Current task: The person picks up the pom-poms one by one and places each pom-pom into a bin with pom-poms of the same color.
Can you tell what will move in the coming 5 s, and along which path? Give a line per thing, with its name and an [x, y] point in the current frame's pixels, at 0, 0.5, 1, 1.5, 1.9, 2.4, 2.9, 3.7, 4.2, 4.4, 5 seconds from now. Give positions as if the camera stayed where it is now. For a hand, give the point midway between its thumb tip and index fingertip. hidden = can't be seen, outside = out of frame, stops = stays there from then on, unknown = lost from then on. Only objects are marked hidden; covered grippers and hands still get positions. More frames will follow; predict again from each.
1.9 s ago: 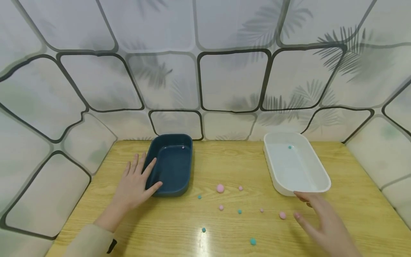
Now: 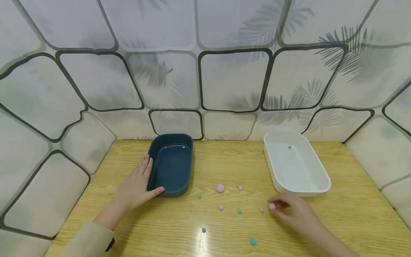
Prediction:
medium pink pom-pom: [272, 206] [255, 190] [232, 176] [208, 165] [192, 160] [185, 156] [181, 160] [166, 174] stops
right hand: [268, 205] [252, 190] [230, 176] [206, 165] [190, 160] [183, 155] [181, 157] [189, 156] [205, 160] [211, 161] [231, 167]

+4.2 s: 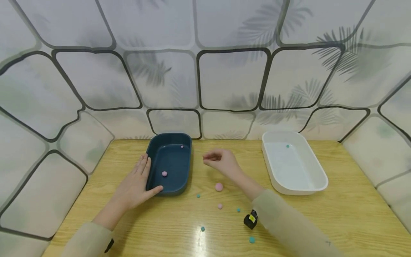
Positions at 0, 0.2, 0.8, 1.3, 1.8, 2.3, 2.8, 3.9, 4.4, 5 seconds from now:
tiny pink pom-pom: [261, 209] [261, 209] [261, 209] [261, 209] [261, 209] [261, 209] [261, 209] [260, 206] [248, 194] [223, 177]
right hand: [204, 160] [210, 160] [230, 166] [245, 180] [256, 193] [260, 201] [259, 206] [259, 206] [247, 194] [222, 177]

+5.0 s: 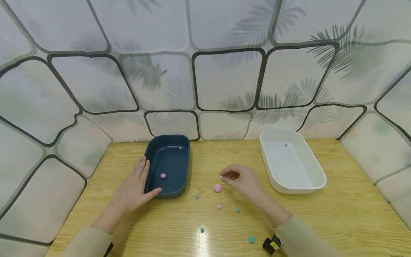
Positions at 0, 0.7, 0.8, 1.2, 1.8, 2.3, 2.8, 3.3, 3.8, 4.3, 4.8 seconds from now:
tiny pink pom-pom: [221, 177] [194, 159] [190, 158] [181, 156] [177, 158] [165, 162] stops
right hand: [220, 177] [193, 160] [190, 158] [180, 156] [177, 158] [179, 156] [187, 157] [201, 162] [218, 167] [230, 173] [236, 177]

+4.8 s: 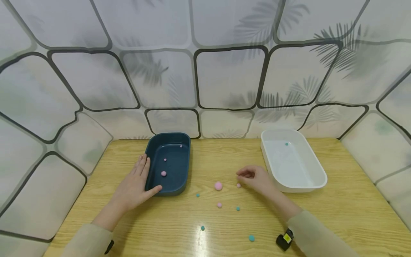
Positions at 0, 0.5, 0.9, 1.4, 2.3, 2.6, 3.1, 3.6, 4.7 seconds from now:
small pink pom-pom: [239, 186] [239, 186] [239, 186] [239, 184] [231, 176] [221, 168] [204, 157] [189, 152] [164, 179]
right hand: [237, 176] [237, 182] [237, 184] [237, 184] [229, 177] [220, 169] [204, 158] [188, 152] [178, 154]

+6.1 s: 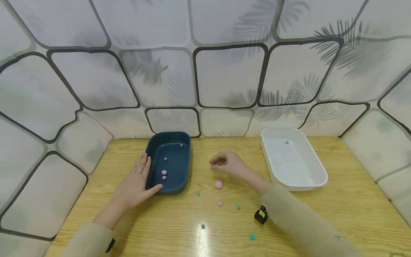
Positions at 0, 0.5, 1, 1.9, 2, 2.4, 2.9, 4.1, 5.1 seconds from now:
large pink pom-pom: [219, 184] [219, 184] [219, 184] [216, 180] [216, 177] [211, 169] [201, 158] [180, 154] [176, 169]
right hand: [210, 165] [215, 180] [216, 185] [215, 181] [213, 178] [209, 170] [199, 158] [178, 154] [179, 154]

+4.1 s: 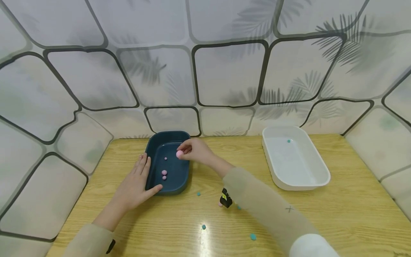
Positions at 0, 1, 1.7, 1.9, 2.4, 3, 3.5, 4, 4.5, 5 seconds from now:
large pink pom-pom: [180, 154] [176, 169] stops
right hand: [178, 154] [179, 154] [187, 161] [192, 165] [205, 177] [218, 191] [218, 201] [217, 204] [217, 204] [217, 199]

